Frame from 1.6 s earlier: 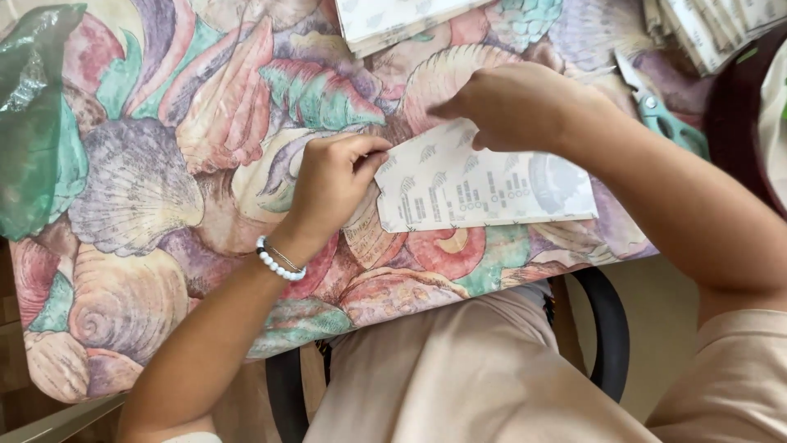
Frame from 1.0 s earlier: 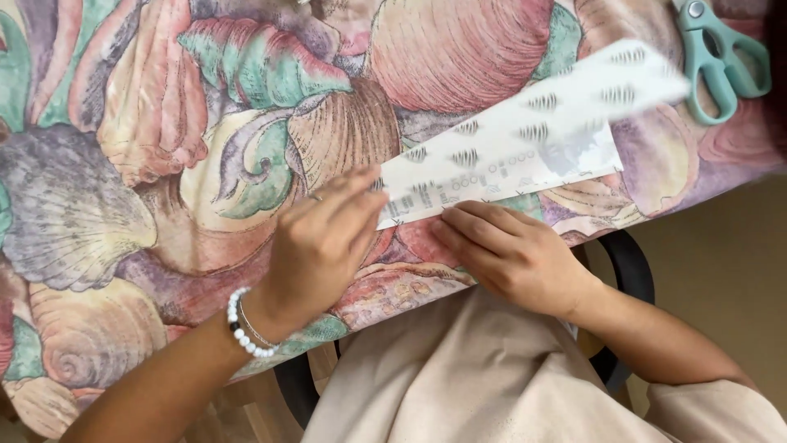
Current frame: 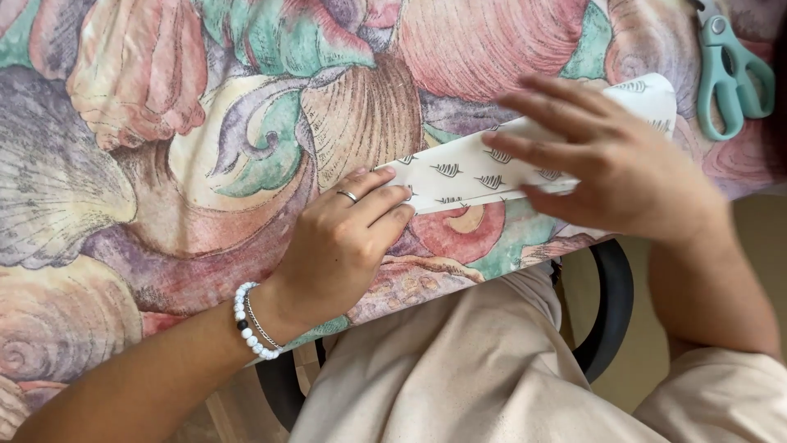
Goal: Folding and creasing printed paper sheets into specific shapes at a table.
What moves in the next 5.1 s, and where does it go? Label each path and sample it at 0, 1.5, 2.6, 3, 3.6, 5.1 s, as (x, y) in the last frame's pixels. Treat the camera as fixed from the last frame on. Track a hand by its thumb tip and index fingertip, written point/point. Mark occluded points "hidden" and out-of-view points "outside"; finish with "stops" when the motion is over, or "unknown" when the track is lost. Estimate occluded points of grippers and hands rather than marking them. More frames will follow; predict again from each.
left hand: (397, 211)/(406, 213) (406, 209)/(407, 217) (411, 215)/(425, 206) (418, 220)/(431, 210) (420, 213)/(432, 203) (398, 224)/(444, 213)
right hand: (518, 187)/(481, 140) (535, 200)/(517, 190) (603, 180)/(596, 179) (605, 181)/(593, 182) (616, 171)/(592, 181) (576, 186)/(554, 184)

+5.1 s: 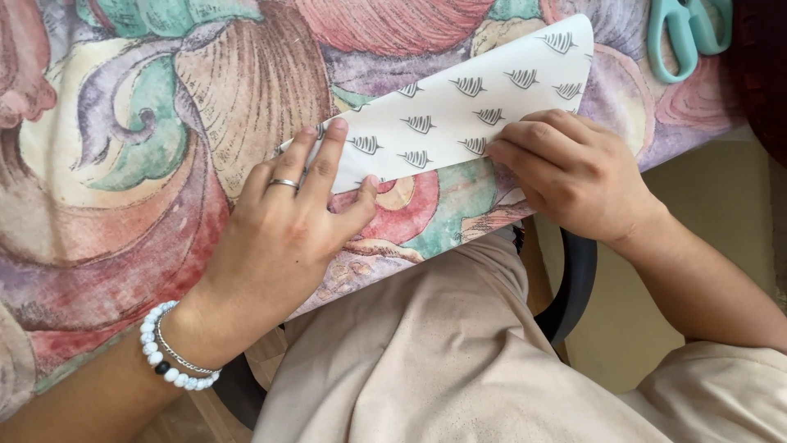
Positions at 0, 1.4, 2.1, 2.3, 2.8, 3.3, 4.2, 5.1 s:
folded printed paper wrapper: (440, 119) (424, 117) (441, 111) (442, 114) (444, 107) (448, 108) (436, 110) (442, 112)
left hand: (314, 204)/(368, 187) (321, 214)/(364, 184) (306, 205)/(391, 174) (311, 211)/(390, 178) (351, 174)/(368, 181) (351, 173)/(359, 184) (375, 162)/(367, 169) (321, 180)/(393, 151)
right hand: (517, 145)/(493, 143) (438, 122)/(420, 72) (501, 157)/(494, 149) (515, 155)/(511, 142) (551, 133)/(535, 133) (553, 136)/(537, 135) (503, 52)/(513, 32) (532, 149)/(501, 149)

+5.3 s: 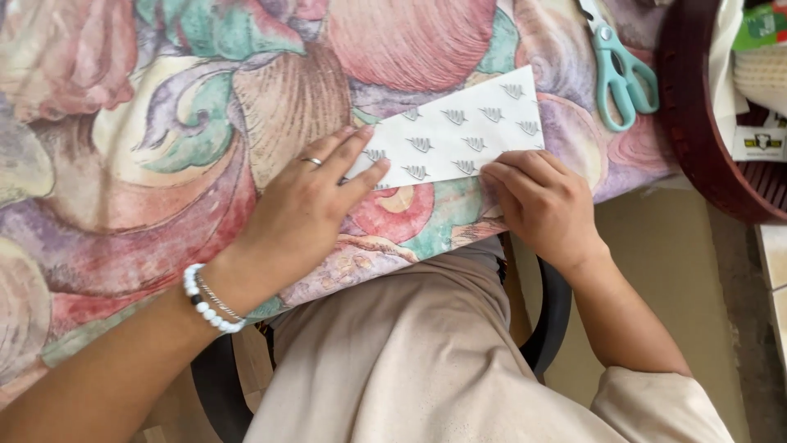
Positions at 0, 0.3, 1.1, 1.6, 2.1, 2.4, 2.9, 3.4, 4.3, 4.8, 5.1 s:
folded printed paper wrapper: (443, 135) (440, 130) (437, 147) (430, 142) (430, 137) (439, 130) (437, 131) outside outside stops
left hand: (325, 191)/(386, 161) (333, 193)/(380, 163) (305, 188)/(354, 160) (339, 214)/(330, 164) (320, 222)/(330, 163) (348, 233)/(336, 145) (334, 219)/(333, 145) outside outside outside outside
right hand: (495, 172)/(485, 162) (385, 186)/(379, 119) (520, 90)/(534, 74) (440, 165)/(436, 103) (446, 154)/(432, 102) (457, 108)/(456, 93) (499, 94)/(454, 91) outside outside outside outside

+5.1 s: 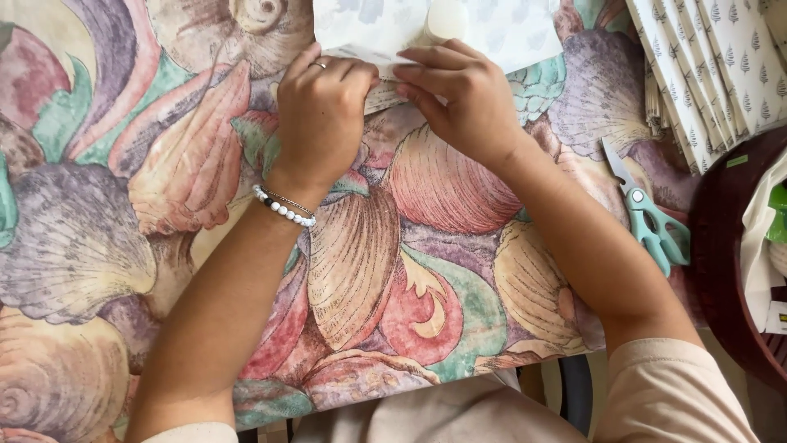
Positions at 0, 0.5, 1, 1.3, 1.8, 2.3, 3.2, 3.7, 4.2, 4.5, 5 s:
printed white paper sheets: (412, 27) (409, 26) (417, 25) (419, 30) (407, 41) (406, 32) (307, 111) (257, 240) (403, 296) (388, 207) (360, 206)
small white jar: (448, 18) hidden hidden hidden hidden hidden (473, 30) (457, 6) outside stops
left hand: (378, 71)/(376, 77) (382, 82)/(355, 40) (374, 89)/(375, 64) (366, 84)/(372, 97) (383, 84)/(383, 50) (301, 5)/outside (197, 111)/(195, 84) (329, 227)/(345, 186) (386, 257)/(400, 242) (335, 169)/(359, 122) (280, 167)/(250, 193)
right hand: (397, 85)/(392, 73) (417, 48)/(422, 53) (414, 50)/(419, 47) (411, 54)/(417, 55) (395, 79)/(411, 65) unknown

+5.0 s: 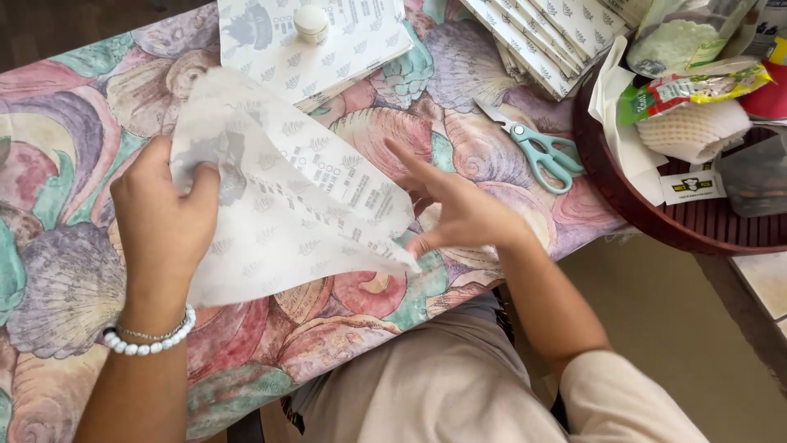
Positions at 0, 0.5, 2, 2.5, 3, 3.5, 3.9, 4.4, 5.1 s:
printed white paper sheets: (289, 197) (284, 228) (317, 227) (283, 204) (283, 203) (264, 181) (269, 190) (265, 196) (278, 213)
left hand: (201, 167)/(178, 187) (205, 233)/(188, 228) (214, 243)/(217, 237) (184, 240)/(187, 249) (169, 242)/(184, 228) (173, 230)/(182, 222) (175, 227)/(187, 241) (173, 238)/(182, 216) (180, 252)/(191, 256)
right hand: (411, 256)/(391, 141) (393, 247)/(444, 158) (416, 199)/(454, 135) (400, 177)/(415, 111) (393, 176)/(419, 108) (386, 174)/(402, 114) (383, 176)/(396, 123) (378, 182)/(388, 133) (402, 192)/(418, 151)

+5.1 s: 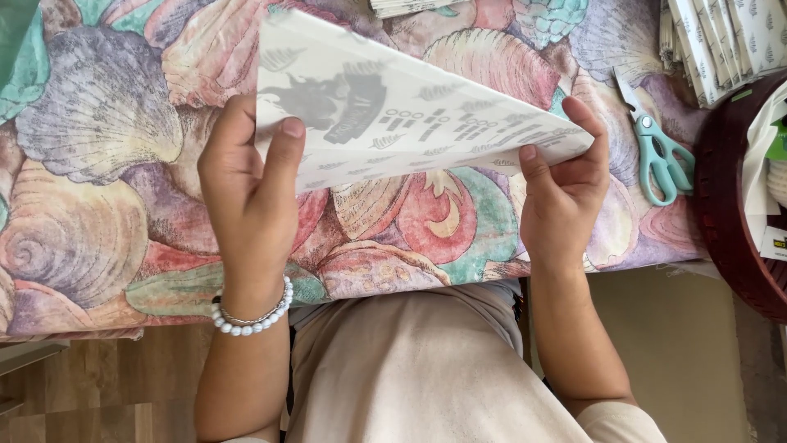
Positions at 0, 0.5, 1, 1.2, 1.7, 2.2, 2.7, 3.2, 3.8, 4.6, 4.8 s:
printed white paper sheets: (400, 117) (417, 120) (417, 141) (421, 136) (415, 136) (414, 139) (409, 151) (414, 188) (416, 191) (414, 193) (409, 194)
left hand: (295, 118)/(295, 129) (314, 130)/(298, 114) (312, 138)/(301, 138) (320, 134)/(312, 136) (320, 135)/(318, 131) (321, 137)/(321, 136) (319, 161)/(326, 165) (354, 116)/(355, 96) (340, 109)/(329, 125) (342, 124)/(358, 117) (340, 123)/(351, 120)
right hand: (526, 146)/(567, 106) (520, 160)/(545, 131) (525, 169)/(547, 152) (527, 170)/(550, 153) (579, 134)/(610, 94) (509, 99)/(520, 88) (501, 96)/(510, 106) (430, 107)/(426, 112) (430, 108)/(431, 115) (449, 119)/(412, 112) (446, 128)/(408, 120)

